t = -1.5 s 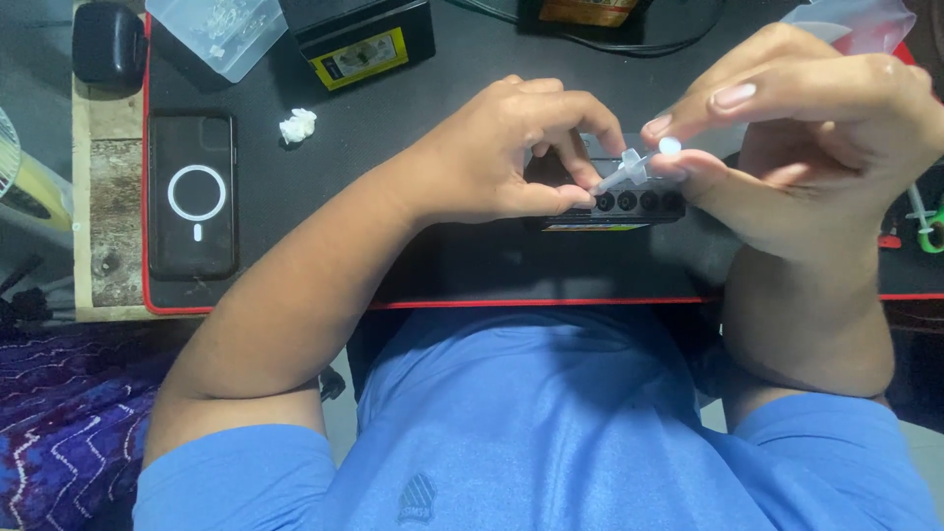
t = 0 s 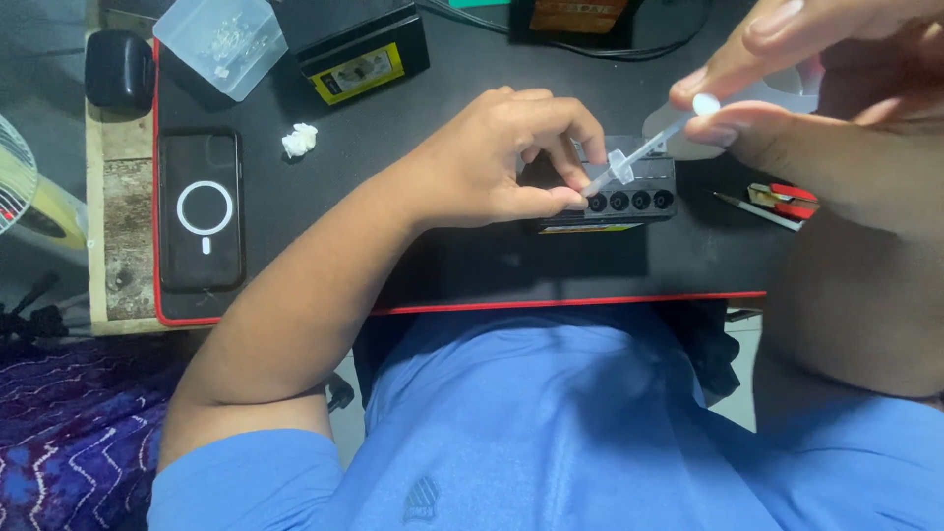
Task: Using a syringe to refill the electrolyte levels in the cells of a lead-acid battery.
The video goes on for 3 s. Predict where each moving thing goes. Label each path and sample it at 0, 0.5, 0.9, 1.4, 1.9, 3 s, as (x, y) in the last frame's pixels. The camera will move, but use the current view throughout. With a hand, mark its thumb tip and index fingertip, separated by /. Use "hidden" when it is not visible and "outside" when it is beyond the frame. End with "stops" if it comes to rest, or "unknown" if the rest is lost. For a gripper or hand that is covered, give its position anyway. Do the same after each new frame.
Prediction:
right hand: (704, 138)/(747, 49) (685, 115)/(811, 30) (694, 116)/(812, 41) (694, 117)/(811, 50) (698, 115)/(812, 49) (620, 209)/(626, 73)

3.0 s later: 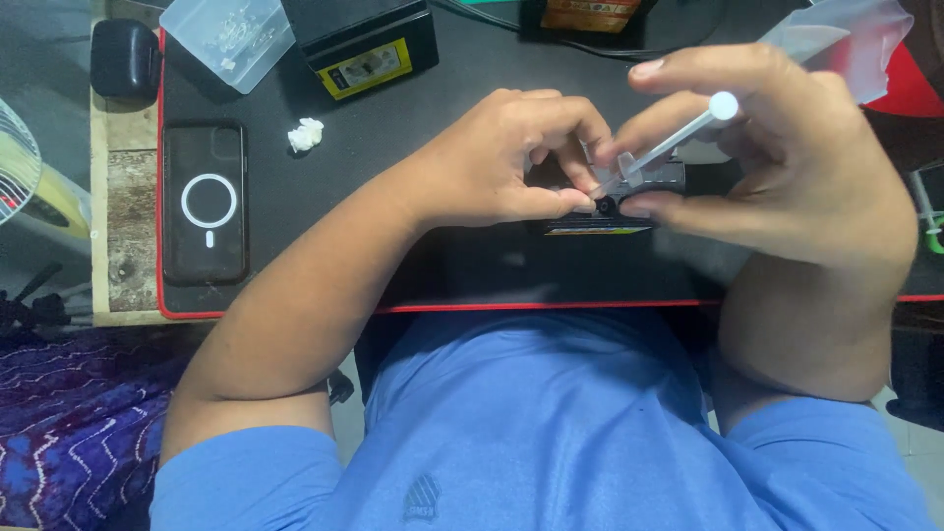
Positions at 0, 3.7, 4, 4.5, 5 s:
clear plastic syringe with white plunger and blue tip: (625, 170) (906, 119) (735, 153) (652, 169) (625, 180)
left hand: (584, 204)/(597, 166) (540, 69)/(581, 86) (546, 71)/(582, 89) (551, 78)/(586, 93) (548, 84)/(584, 102)
right hand: (629, 215)/(640, 78) outside/(902, 106) (778, 135)/(858, 101) (660, 154)/(704, 127) (627, 161)/(658, 145)

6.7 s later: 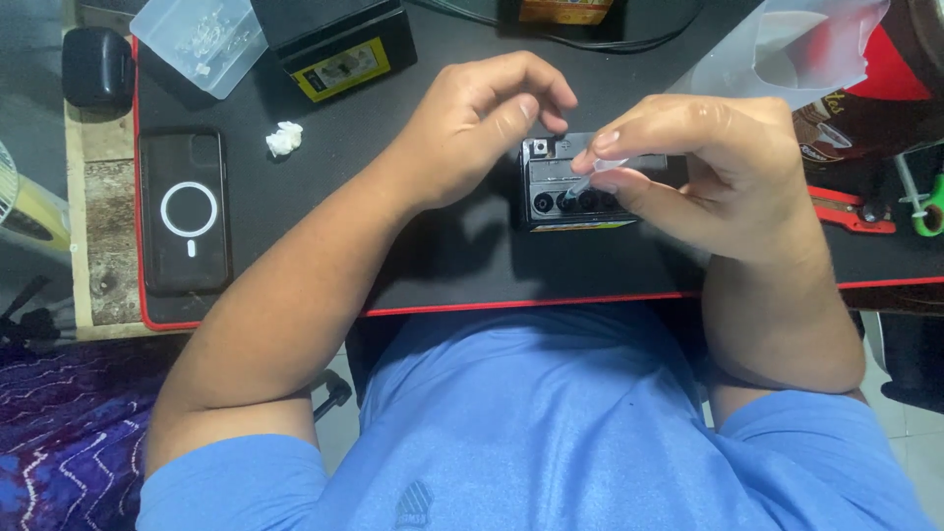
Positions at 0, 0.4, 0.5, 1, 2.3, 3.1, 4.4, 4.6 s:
clear plastic syringe with white plunger and blue tip: (588, 178) (589, 175) (590, 175) (595, 173) (606, 168) stops
left hand: (538, 109)/(568, 107) (572, 196)/(593, 150) (581, 198)/(599, 141) (578, 195)/(595, 152) (566, 200)/(581, 151) (574, 202)/(575, 163) stops
right hand: (591, 174)/(600, 148) (587, 169)/(599, 143) (584, 168)/(600, 142) (607, 155)/(613, 144) (622, 140)/(692, 123) (702, 115)/(795, 66) (707, 141)/(688, 81) (701, 127)/(684, 89)

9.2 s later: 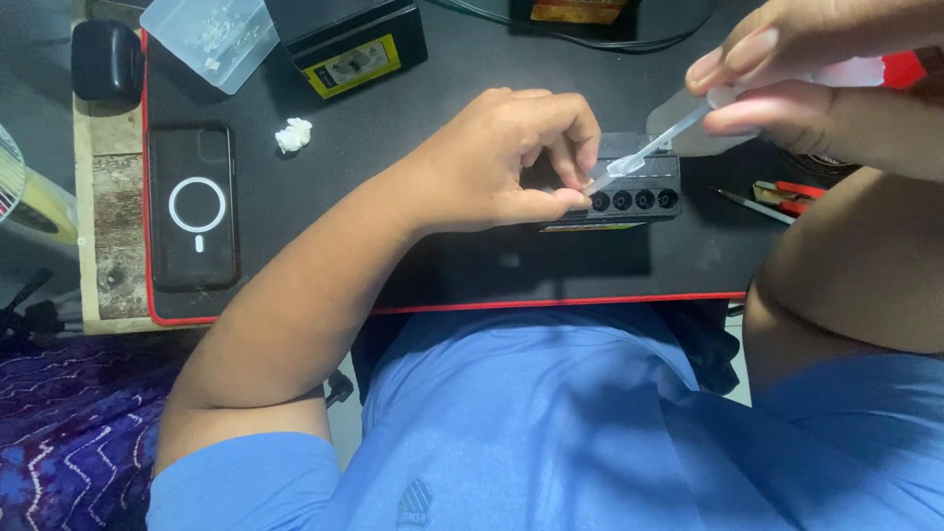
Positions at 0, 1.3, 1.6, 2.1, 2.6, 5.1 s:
left hand: (584, 206)/(581, 172) (583, 205)/(580, 175) (583, 206)/(581, 174) (586, 204)/(583, 171) (590, 202)/(593, 159) (519, 97)/(575, 56)
right hand: (727, 125)/(724, 71) (735, 120)/(737, 60) (727, 117)/(736, 65) (740, 168)/(748, 43) (625, 192)/(759, 39) unknown

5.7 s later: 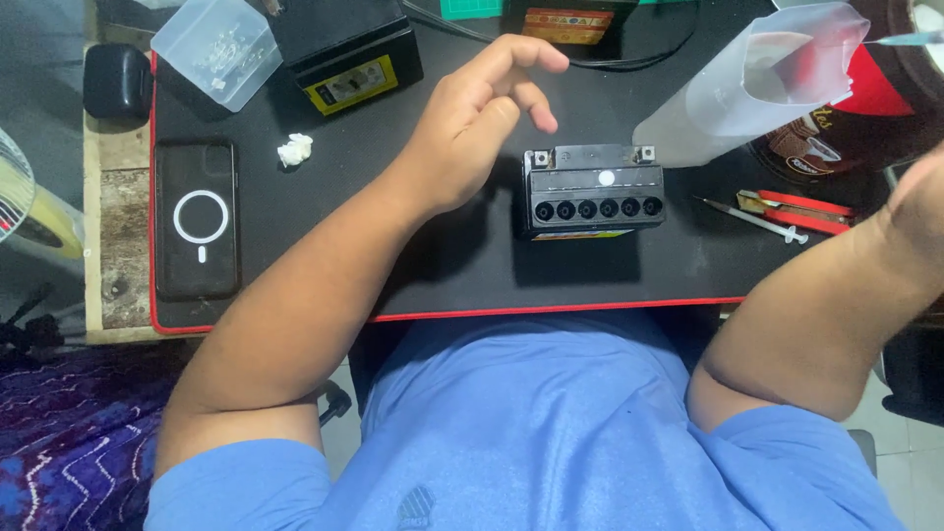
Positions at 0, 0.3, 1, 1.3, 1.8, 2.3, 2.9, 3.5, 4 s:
clear plastic syringe with white plunger and blue tip: hidden (797, 159) (625, 184) (597, 189) (591, 180) (594, 179) (604, 171) stops
left hand: (509, 105)/(557, 68) (531, 97)/(559, 88) (539, 100)/(562, 95) (544, 113)/(563, 105) (579, 213)/(580, 179) (581, 211)/(581, 195) (580, 214)/(576, 172) stops

